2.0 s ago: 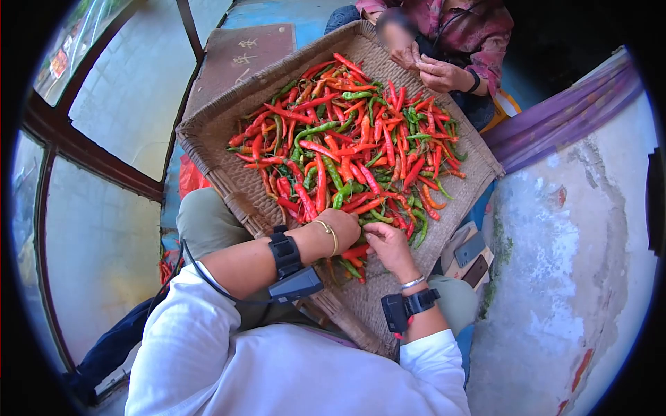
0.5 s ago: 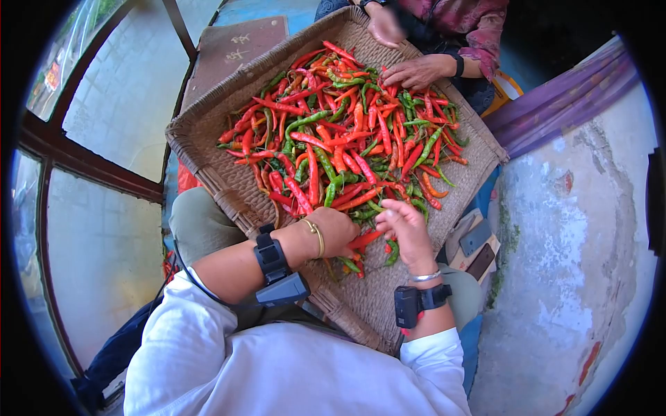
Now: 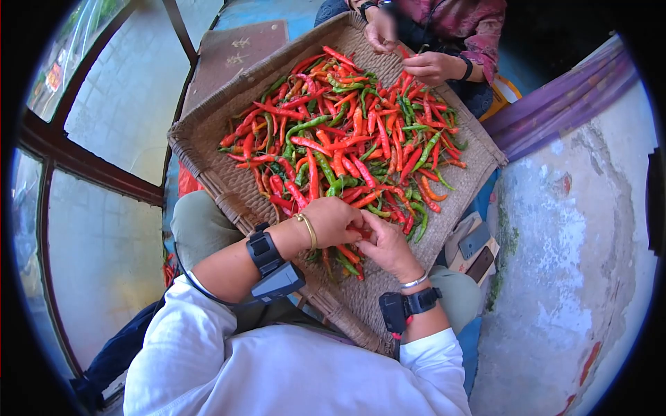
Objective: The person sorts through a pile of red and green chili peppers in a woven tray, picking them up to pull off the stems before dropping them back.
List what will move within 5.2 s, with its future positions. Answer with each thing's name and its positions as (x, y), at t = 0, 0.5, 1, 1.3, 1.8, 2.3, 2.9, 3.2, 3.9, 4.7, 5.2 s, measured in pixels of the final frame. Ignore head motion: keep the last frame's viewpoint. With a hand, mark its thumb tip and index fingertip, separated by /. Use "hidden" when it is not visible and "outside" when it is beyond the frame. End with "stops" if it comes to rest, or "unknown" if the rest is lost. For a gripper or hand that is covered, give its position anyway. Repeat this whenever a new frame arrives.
red chili pepper: hidden hidden hidden hidden hidden hidden hidden hidden (371, 188) (371, 183) (392, 175)
left hand: (356, 237)/(354, 225) (351, 221)/(353, 210) (401, 167)/(389, 127) (380, 285)/(389, 269) (370, 380)/(396, 371) (379, 385)/(375, 383) (440, 390)/(439, 387) (382, 236)/(386, 226) (381, 191)/(382, 181) (369, 163)/(368, 160) (357, 165)/(350, 149)
right hand: (358, 239)/(359, 217) (355, 249)/(359, 250) (370, 231)/(368, 236) (420, 218)/(410, 223) (435, 194)/(425, 196) (468, 217)/(459, 217) (484, 191)/(478, 191) (430, 179)/(424, 180) (389, 190)/(381, 185) (390, 193)/(379, 194) (423, 179)/(417, 178)

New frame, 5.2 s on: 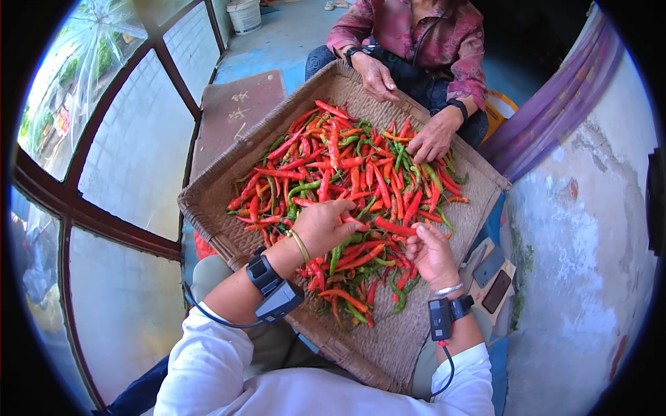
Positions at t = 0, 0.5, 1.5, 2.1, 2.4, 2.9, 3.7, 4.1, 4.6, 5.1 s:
red chili pepper: (393, 227) (415, 164) (415, 164) (415, 164) (415, 164) (415, 164) hidden hidden hidden hidden
curved green chili pepper: hidden hidden hidden (382, 242) (408, 186) stops
long orange-red chili pepper: hidden hidden hidden hidden hidden (372, 256) (377, 254) (387, 235) (429, 164) hidden
left hand: (356, 225)/(349, 209) (347, 250)/(343, 232) (363, 255)/(370, 248) (354, 222)/(358, 219) (359, 220)/(365, 220) (372, 231)/(377, 215) (372, 270)/(365, 264) (343, 234)/(336, 226) (352, 235)/(359, 221) (377, 255)/(389, 221)
right hand: (423, 227)/(417, 227) (399, 235)/(389, 231) (367, 264)/(368, 255) (409, 232)/(404, 229) (415, 214)/(412, 203) (361, 270)/(352, 269) (395, 241)/(394, 244) (422, 223)/(418, 225) (413, 228)/(404, 226) (379, 254)/(377, 237)

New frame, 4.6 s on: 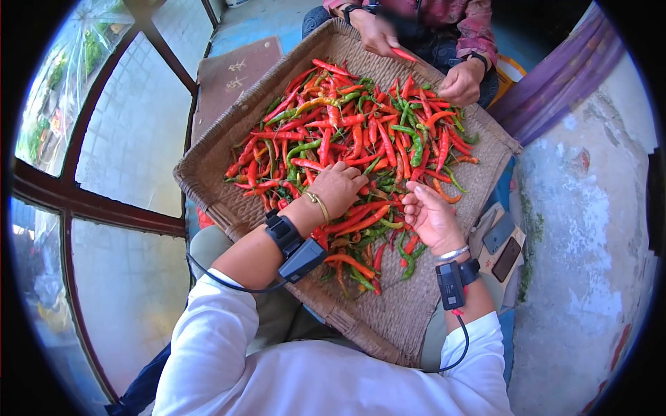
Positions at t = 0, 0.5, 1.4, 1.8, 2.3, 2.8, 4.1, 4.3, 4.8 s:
red chili pepper: hidden (377, 205) (428, 173) hidden hidden hidden hidden hidden hidden
left hand: (356, 195)/(363, 180) (382, 216)/(395, 179) (351, 195)/(345, 186) (348, 210)/(346, 180) (369, 255)/(377, 220) (320, 161)/(317, 128) (349, 209)/(359, 196) (360, 240)/(373, 216) (368, 231)/(368, 215)
right hand: (421, 188)/(411, 185) (384, 215)/(383, 197) (456, 172)/(448, 167) (432, 180)/(423, 176) (414, 190)/(405, 188) (409, 198)/(402, 196) (402, 203)/(396, 201) (403, 202)/(397, 203) (412, 205)/(392, 203)

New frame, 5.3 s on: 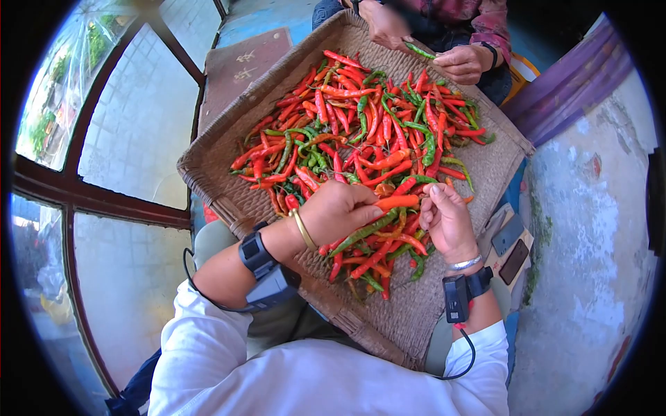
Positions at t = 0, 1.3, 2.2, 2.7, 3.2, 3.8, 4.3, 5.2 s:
left hand: (376, 214)/(374, 209) (386, 229)/(383, 218) (383, 223)/(385, 208) (372, 177)/(353, 180) (389, 212)/(388, 201) (384, 229)/(377, 216) (387, 219)/(391, 208) (384, 147)/(380, 114)
right hand: (435, 190)/(426, 192) (412, 200)/(402, 204) (419, 197)/(413, 201) (429, 191)/(420, 197) (427, 191)/(418, 197) (412, 206)/(411, 203) (409, 213)/(405, 205) (453, 185)/(444, 184)

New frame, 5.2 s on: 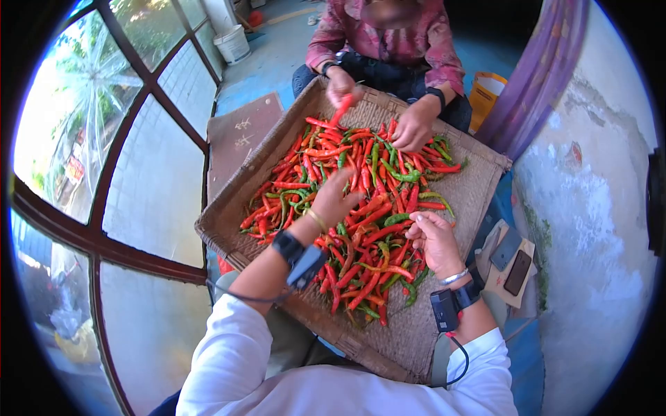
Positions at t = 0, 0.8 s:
left hand: (359, 196)/(352, 169) (370, 252)/(370, 242)
right hand: (421, 215)/(413, 217) (386, 243)/(382, 238)

